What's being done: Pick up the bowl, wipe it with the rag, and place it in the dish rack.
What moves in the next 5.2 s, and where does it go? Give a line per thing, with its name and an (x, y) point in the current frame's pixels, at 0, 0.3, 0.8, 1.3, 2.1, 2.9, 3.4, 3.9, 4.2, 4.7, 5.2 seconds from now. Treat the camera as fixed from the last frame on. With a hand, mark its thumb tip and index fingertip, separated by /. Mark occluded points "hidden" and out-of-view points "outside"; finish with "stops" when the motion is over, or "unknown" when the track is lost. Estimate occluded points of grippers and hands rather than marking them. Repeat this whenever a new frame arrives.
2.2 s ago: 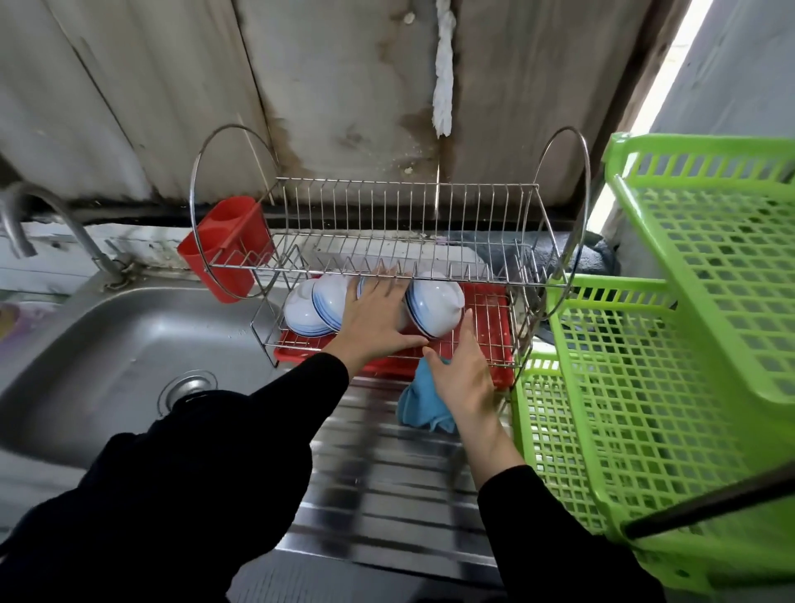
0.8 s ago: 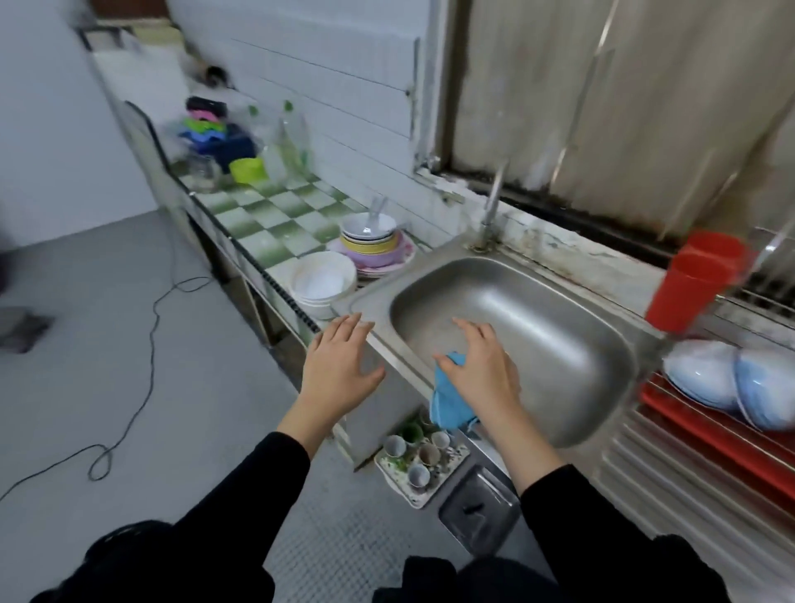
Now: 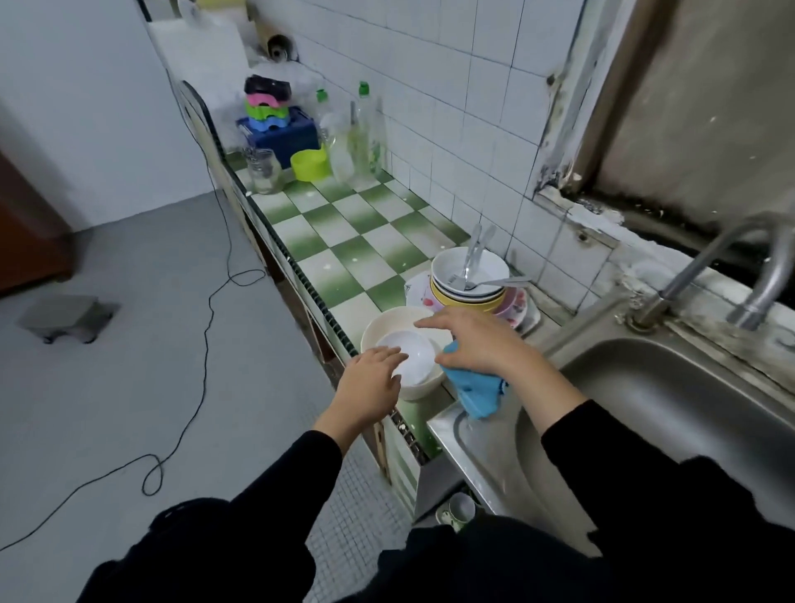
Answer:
white bowl with blue stripes: (407, 357) (404, 355) (399, 354) (401, 340) (403, 333) (405, 310) (401, 304) (411, 284) (404, 277) (402, 268) (393, 264)
blue rag: (475, 385) (470, 374) (472, 377) (459, 368) (442, 375) (443, 354) (452, 328) (438, 249) (422, 243) (409, 228) (400, 237)
left hand: (396, 371)/(405, 346) (405, 374)/(407, 364) (377, 366)/(383, 367) (379, 356)/(395, 332) (388, 323)/(397, 305) (391, 311)/(394, 280) (390, 296)/(393, 267) (396, 275)/(406, 242) (392, 265)/(399, 231) (393, 259)/(402, 220) (384, 233)/(396, 215)
right hand: (437, 352)/(415, 317) (433, 360)/(404, 341) (437, 369)/(419, 366) (424, 354)/(411, 334) (409, 347)/(420, 301) (421, 316)/(428, 282) (452, 285)/(460, 276) (433, 232)/(444, 217) (409, 227)/(425, 208) (400, 217)/(404, 185) (395, 225)/(394, 188)

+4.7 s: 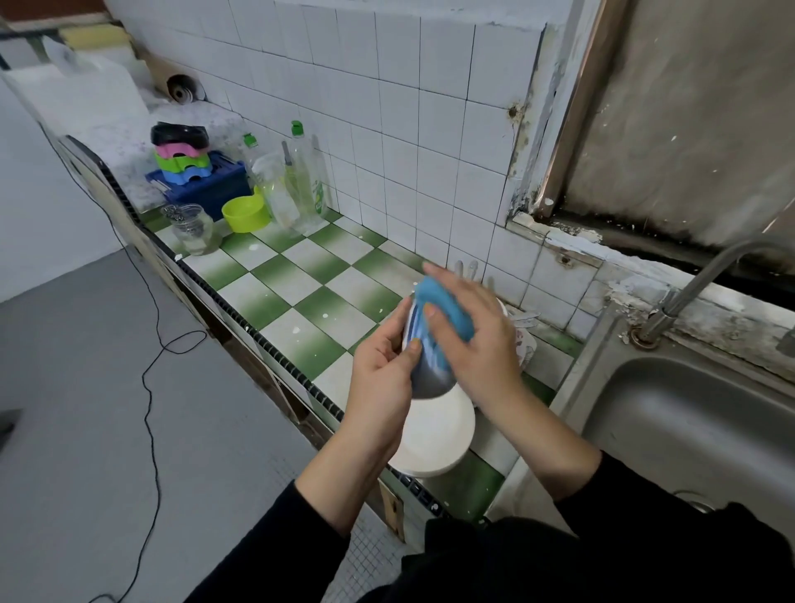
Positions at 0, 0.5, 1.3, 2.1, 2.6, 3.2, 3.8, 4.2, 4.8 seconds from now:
white bowl with blue stripes: (430, 352) (424, 354) (455, 283) (444, 295) (436, 311) (440, 282) (435, 274) (443, 271) (444, 264)
blue rag: (442, 313) (434, 326) (472, 324) (509, 267) (462, 291) (484, 307) (485, 326) (490, 318) (498, 306)
left hand: (419, 345)/(420, 297) (413, 323)/(414, 294) (422, 286)/(418, 243) (406, 276)/(424, 240) (422, 287)/(437, 251) (390, 268)/(402, 243) (379, 260)/(391, 233) (385, 262)/(398, 234) (388, 251)/(399, 221)
right hand: (429, 302)/(425, 264) (425, 313)/(416, 270) (453, 322)/(486, 278) (495, 261)/(502, 208) (438, 292)/(456, 238) (486, 297)/(493, 262) (473, 323)/(466, 291) (470, 306)/(483, 265) (508, 285)/(528, 234)

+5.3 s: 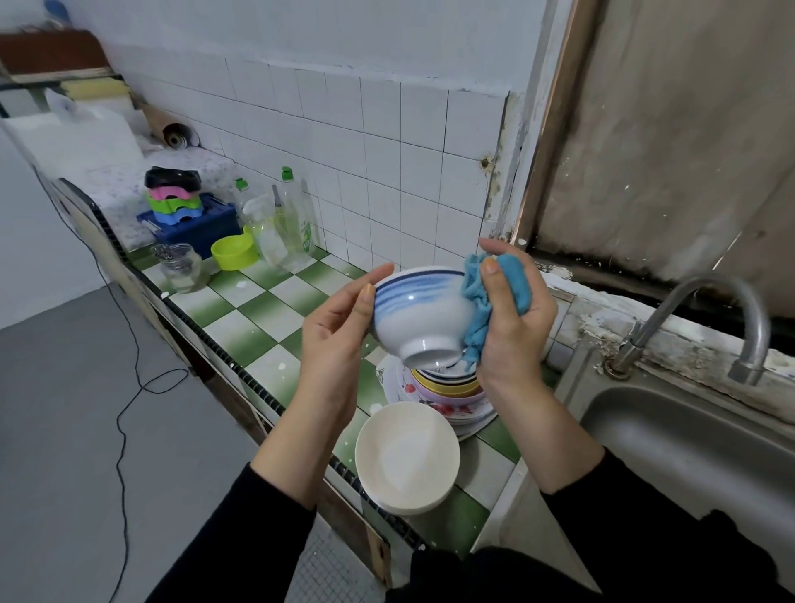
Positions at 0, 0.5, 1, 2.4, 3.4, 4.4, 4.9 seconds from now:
white bowl with blue stripes: (422, 315) (402, 347) (395, 342) (399, 351) (410, 348) (402, 354) (399, 344)
blue rag: (492, 298) (463, 312) (404, 340) (419, 371) (421, 341) (409, 330) (415, 357)
left hand: (378, 284)/(394, 275) (413, 362)/(416, 326) (432, 403)/(375, 291) (435, 421)/(371, 297) (438, 406)/(390, 295) (417, 403)/(387, 307) (424, 404)/(377, 299)
right hand: (488, 262)/(485, 248) (436, 287)/(431, 277) (377, 353)/(367, 286) (390, 394)/(382, 375) (406, 355)/(381, 347) (428, 348)/(404, 359) (390, 354)/(381, 332)

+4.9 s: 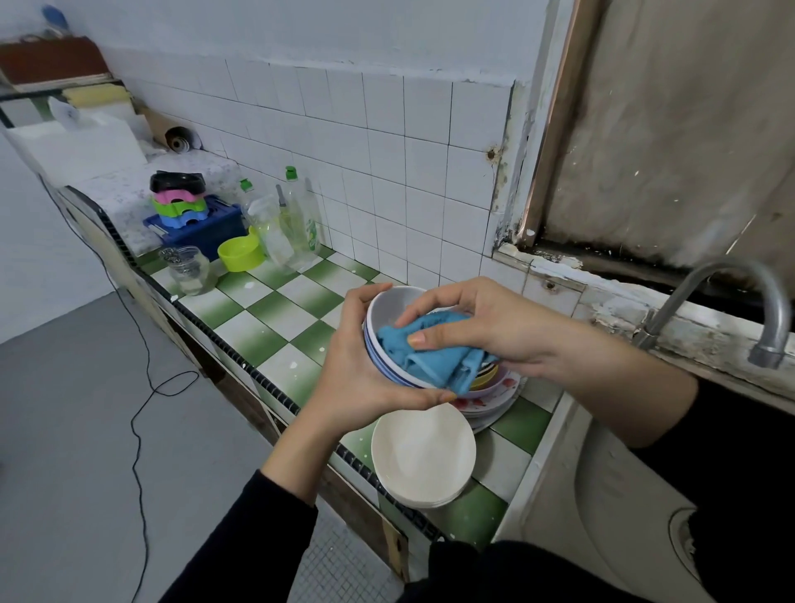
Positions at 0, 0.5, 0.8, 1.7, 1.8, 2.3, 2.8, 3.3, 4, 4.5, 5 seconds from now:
white bowl with blue stripes: (416, 338) (422, 341) (423, 341) (406, 328) (410, 328) (411, 337) (411, 337) (416, 336) (425, 347) (415, 351) (431, 354)
left hand: (444, 397)/(392, 294) (453, 401)/(399, 290) (448, 403)/(397, 288) (432, 394)/(388, 282) (429, 390)/(387, 281) (432, 395)/(390, 292) (432, 401)/(387, 288) (446, 394)/(391, 286) (466, 394)/(395, 301) (459, 405)/(394, 308) (467, 408)/(410, 307)
right hand: (410, 348)/(400, 327) (410, 322)/(410, 303) (409, 320)/(408, 302) (407, 362)/(389, 359) (434, 354)/(414, 364) (438, 363)/(420, 370) (428, 377)/(415, 371) (438, 355)/(417, 361) (428, 328)/(424, 316) (429, 330)/(429, 321) (431, 319)/(430, 309)

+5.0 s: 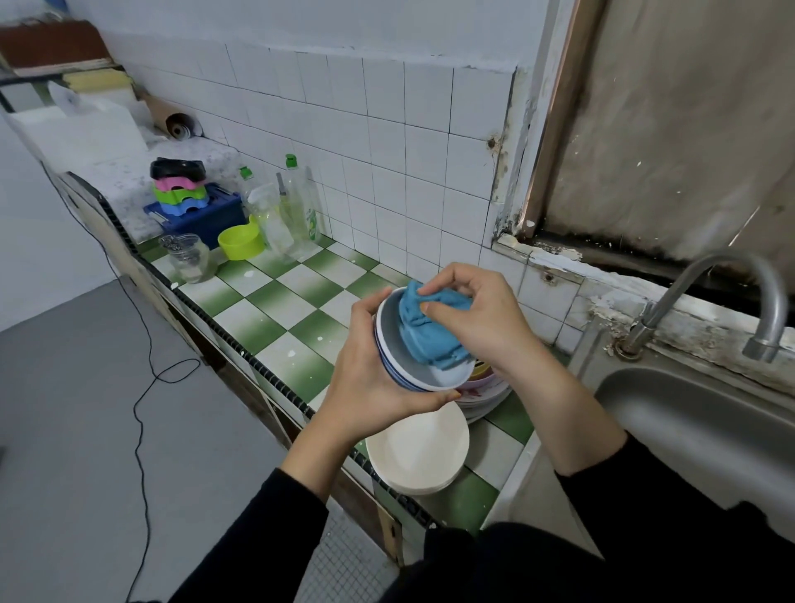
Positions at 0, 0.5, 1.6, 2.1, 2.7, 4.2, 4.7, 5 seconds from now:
white bowl with blue stripes: (421, 341) (408, 335) (380, 321) (381, 341) (359, 316) hidden hidden hidden
blue rag: (432, 326) (453, 339) (392, 339) (399, 342) (460, 365) hidden hidden hidden
left hand: (456, 395)/(402, 294) (443, 392)/(389, 288) (419, 377)/(356, 278) (411, 391)/(373, 281) (384, 306)/(351, 284) unknown
right hand: (423, 307)/(421, 297) (438, 328)/(434, 313) (414, 343)/(401, 355) (386, 324)/(386, 308) (466, 336)/(462, 304) unknown

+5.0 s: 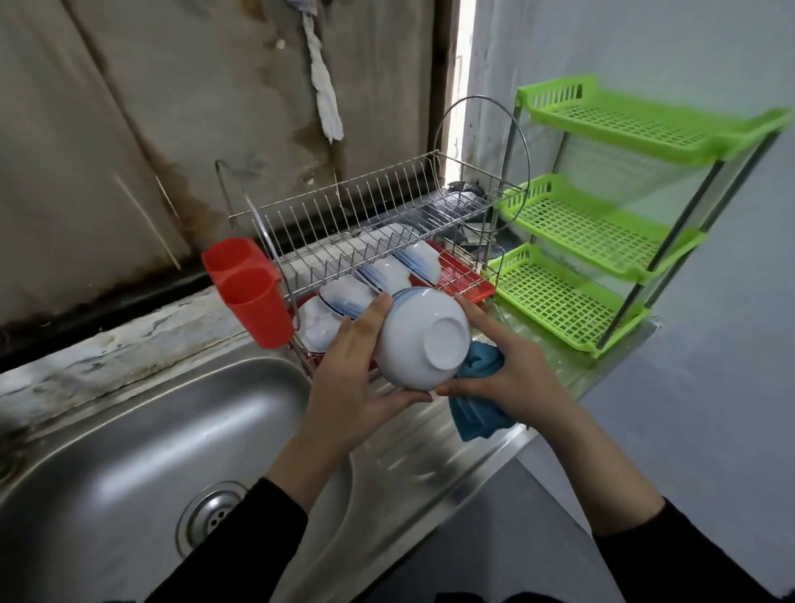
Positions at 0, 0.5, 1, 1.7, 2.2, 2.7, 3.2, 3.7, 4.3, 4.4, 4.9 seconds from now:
white bowl with blue stripes: (421, 338) (471, 276) (479, 258) (468, 254) (460, 247) (454, 244) (454, 247) (454, 247) hidden hidden hidden
blue rag: (479, 393) (521, 317) (519, 290) (494, 293) (478, 289) (476, 291) (490, 307) (427, 381) outside outside outside
left hand: (436, 385)/(386, 294) (494, 303)/(440, 255) (504, 274)/(446, 241) (443, 260)/(429, 240) (429, 276)/(409, 259) (421, 289)/(409, 258) (432, 295)/(413, 267) (368, 433)/(329, 413) outside outside outside
right hand: (438, 391)/(453, 294) (492, 322)/(489, 251) (490, 296)/(491, 247) (470, 288)/(482, 247) (456, 270)/(469, 242) (451, 262)/(464, 234) (464, 306)/(467, 248) (406, 403)/(387, 352) outside outside outside

